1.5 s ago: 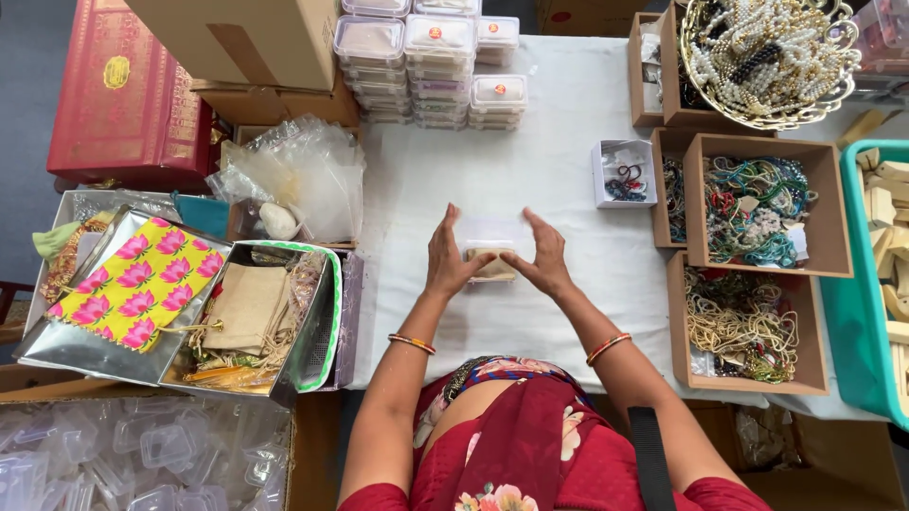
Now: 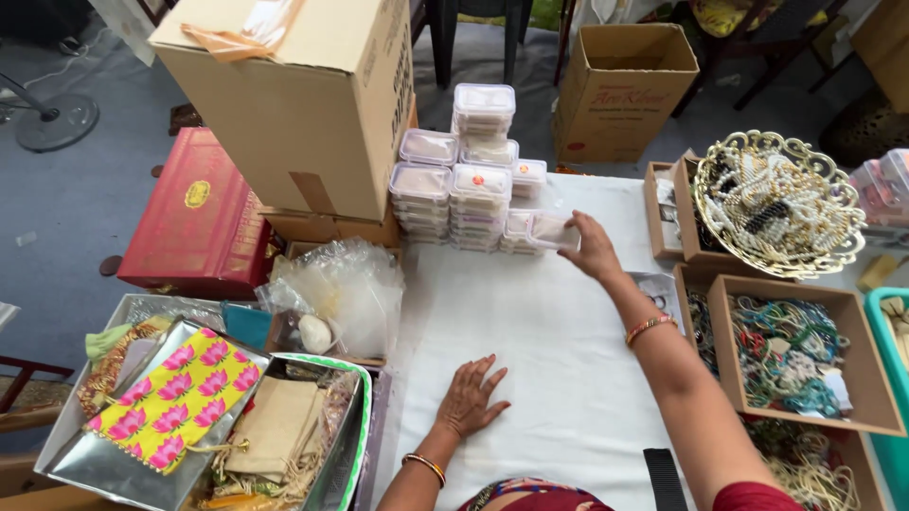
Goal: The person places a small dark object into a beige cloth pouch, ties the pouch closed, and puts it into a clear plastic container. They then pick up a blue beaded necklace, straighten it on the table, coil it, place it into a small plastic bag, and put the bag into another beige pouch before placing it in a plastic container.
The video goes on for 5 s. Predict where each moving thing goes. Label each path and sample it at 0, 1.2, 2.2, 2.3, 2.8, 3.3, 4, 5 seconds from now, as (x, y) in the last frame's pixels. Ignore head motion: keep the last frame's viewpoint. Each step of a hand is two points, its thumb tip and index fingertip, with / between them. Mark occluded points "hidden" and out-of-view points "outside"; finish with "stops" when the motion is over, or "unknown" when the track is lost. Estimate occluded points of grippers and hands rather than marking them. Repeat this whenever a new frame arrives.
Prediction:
clear plastic container with beige pouch: (554, 230) (530, 220) stops
blue beaded necklace: hidden hidden (844, 349) (881, 349) (734, 362) (572, 353) (562, 359) (492, 404)
green beaded necklace: hidden hidden hidden hidden (702, 441) (524, 421) (533, 408) (800, 353)
left hand: (510, 405)/(504, 368) (497, 387)/(489, 370) (493, 444)/(482, 429) (493, 439)/(483, 425) (491, 433)/(484, 417) (491, 422)/(491, 415) (528, 402)/(527, 395) (465, 386)/(466, 389)
right hand: (559, 252)/(567, 223) (777, 371)/(786, 361) (869, 323)/(869, 315) outside (799, 321)/(788, 307) (564, 396)/(568, 388) (530, 415)/(537, 408) (804, 350)/(822, 349)

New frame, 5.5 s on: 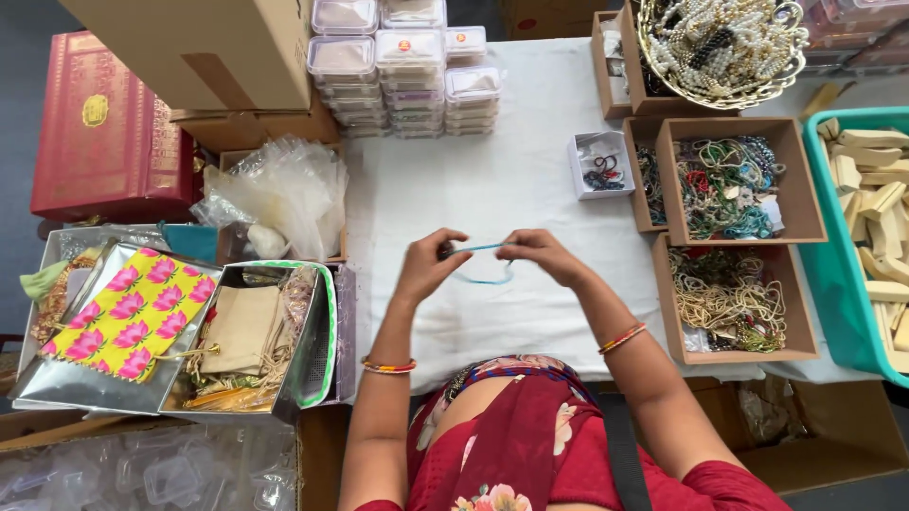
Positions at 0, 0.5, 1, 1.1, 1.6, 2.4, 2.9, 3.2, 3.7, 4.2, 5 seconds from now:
blue beaded necklace: (484, 263) (482, 250) (479, 234) (479, 231) (473, 227) (471, 245) (468, 246) (483, 242) (488, 256) (477, 244) (483, 241)
left hand: (468, 254)/(463, 243) (443, 251)/(438, 244) (473, 274)/(459, 239) (459, 272)/(445, 241) (453, 259)/(438, 239) (456, 267)/(435, 235) (455, 269)/(437, 245) (449, 265)/(432, 245) (460, 273)/(441, 263) (443, 261)/(422, 252) (444, 261)/(429, 250)
right hand: (503, 255)/(496, 255) (528, 232)/(527, 239) (500, 262)/(504, 224) (520, 253)/(524, 218) (491, 242)/(496, 221) (492, 278)/(491, 239) (487, 263)/(495, 253) (526, 248)/(535, 238) (523, 264)/(536, 261) (522, 252)/(528, 236) (529, 242)/(537, 232)

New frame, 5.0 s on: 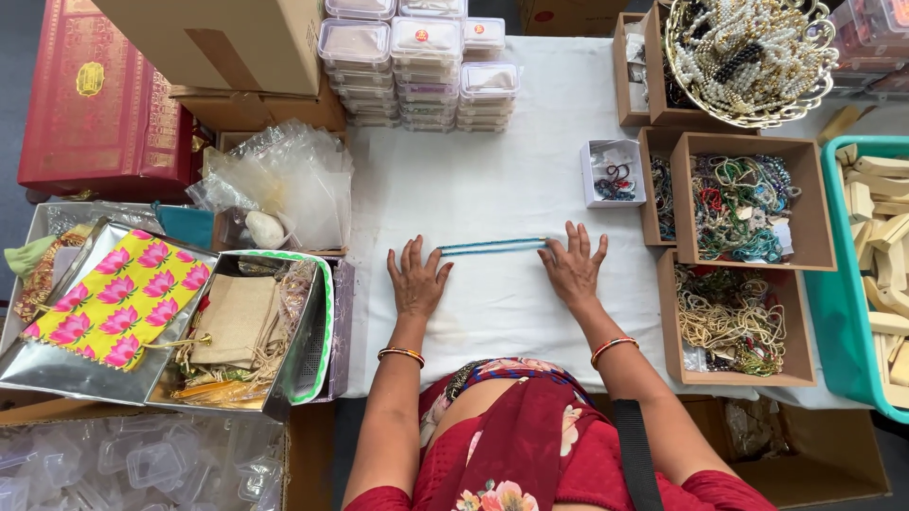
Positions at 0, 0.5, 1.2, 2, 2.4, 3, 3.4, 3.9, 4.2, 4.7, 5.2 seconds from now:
blue beaded necklace: (493, 247) (477, 261) (495, 262) (489, 260) (494, 263) (511, 252) (502, 257) (501, 269) (499, 278) (489, 277) (496, 250)
left hand: (452, 264)/(437, 251) (463, 278)/(451, 264) (458, 271)/(445, 261) (463, 272)/(452, 244) (476, 290)/(472, 263) (488, 288)/(487, 262) (499, 297)/(510, 287) (496, 300)/(489, 295) (484, 278)/(477, 276) (452, 271)/(458, 261) (482, 282)/(472, 249)
right hand: (539, 252)/(548, 243) (509, 265)/(520, 265) (544, 248)/(554, 251) (503, 293)/(508, 279) (525, 252)/(533, 243) (542, 257)/(555, 263) (511, 297)/(527, 289) (505, 305)/(503, 296) (508, 276)/(506, 271) (532, 270)/(530, 261) (503, 285)/(506, 252)

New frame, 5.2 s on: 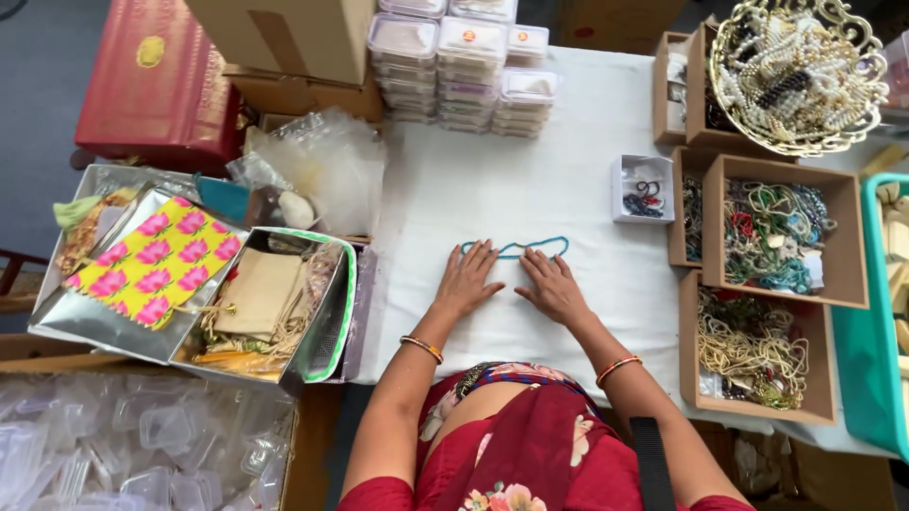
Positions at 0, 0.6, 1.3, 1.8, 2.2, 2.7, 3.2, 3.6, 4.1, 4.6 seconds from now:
blue beaded necklace: (517, 250) (524, 265) (505, 259) (520, 263) (552, 274) (526, 282) (521, 284) (520, 287) (528, 276) (525, 259)
left hand: (501, 280)/(494, 247) (511, 281)/(507, 271) (472, 262)/(468, 257) (466, 254)/(460, 249) (524, 250)/(517, 249) (487, 268)/(485, 272) (508, 283)/(510, 279) (521, 283)/(512, 272) (509, 259)/(516, 265) (497, 259)/(487, 270)
right hand: (521, 285)/(527, 252) (529, 286)/(524, 272) (532, 289)/(534, 261) (572, 286)/(573, 275) (512, 272)/(516, 248) (561, 270)/(559, 275) (530, 279)/(539, 251) (528, 290)/(522, 269) (551, 252)/(563, 235) (547, 237)/(544, 240)

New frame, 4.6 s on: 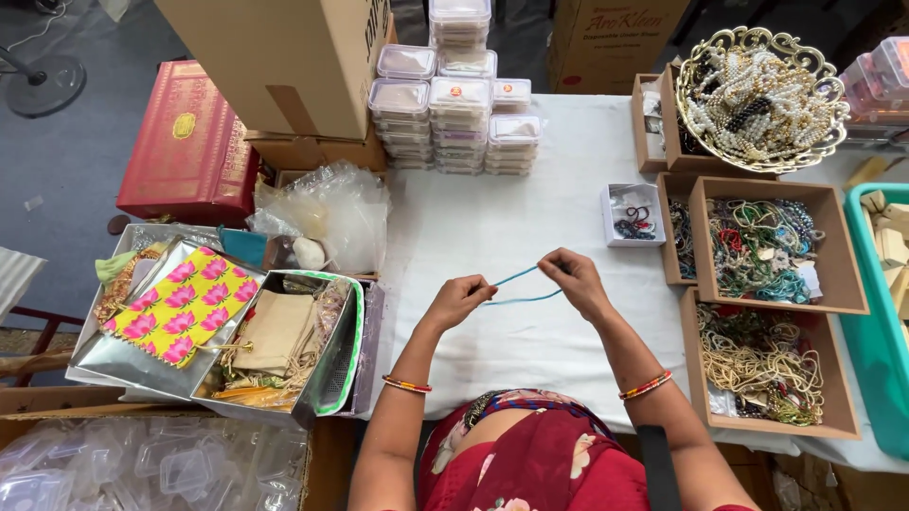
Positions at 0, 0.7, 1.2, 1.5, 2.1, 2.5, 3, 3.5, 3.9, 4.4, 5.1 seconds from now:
blue beaded necklace: (521, 287) (525, 291) (512, 324) (526, 289) (513, 317) (526, 283) (497, 306) (499, 315) (510, 300) (512, 308) (510, 290)
left hand: (495, 288)/(486, 300) (501, 284)/(492, 300) (521, 288)/(509, 295) (498, 290)/(489, 305) (514, 294)/(501, 304) (482, 287)/(478, 297) (503, 289)/(500, 295) (488, 265)/(495, 255) (494, 273)/(512, 284) (505, 287)/(509, 305) (501, 283)/(512, 283)
right hand: (541, 264)/(539, 268) (556, 261)/(555, 278) (508, 303)/(508, 310) (563, 263)/(562, 282) (512, 306)/(513, 304) (584, 257)/(576, 265) (528, 286)/(524, 283) (505, 309)/(511, 306) (525, 288)/(529, 285) stops

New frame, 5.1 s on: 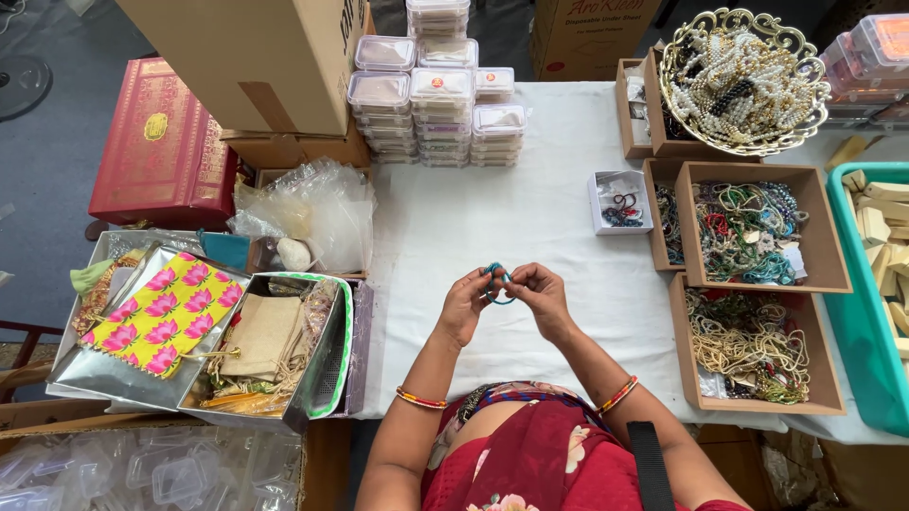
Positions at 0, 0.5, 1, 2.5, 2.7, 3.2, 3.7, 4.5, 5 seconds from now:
blue beaded necklace: (498, 282) (499, 275) (500, 287) (488, 297) (499, 295) (502, 296) (507, 299) (529, 310) (522, 324)
small clear plastic bag: hidden hidden hidden hidden hidden hidden hidden (342, 215) (370, 227)
left hand: (489, 276)/(500, 275) (501, 288)/(498, 270) (503, 291)/(504, 290) (469, 276)/(465, 269) (340, 211)/(311, 208) (340, 211)/(307, 201) (331, 216)/(276, 231) (368, 224)/(351, 220) (394, 234)/(385, 224)
right hand: (510, 285)/(515, 281) (508, 295)/(514, 287) (512, 291)/(502, 269) (496, 289)/(487, 283) (507, 286)/(498, 280) (510, 288)/(500, 284) (514, 292)/(505, 288) (536, 303)/(526, 298) (531, 316)/(522, 312)

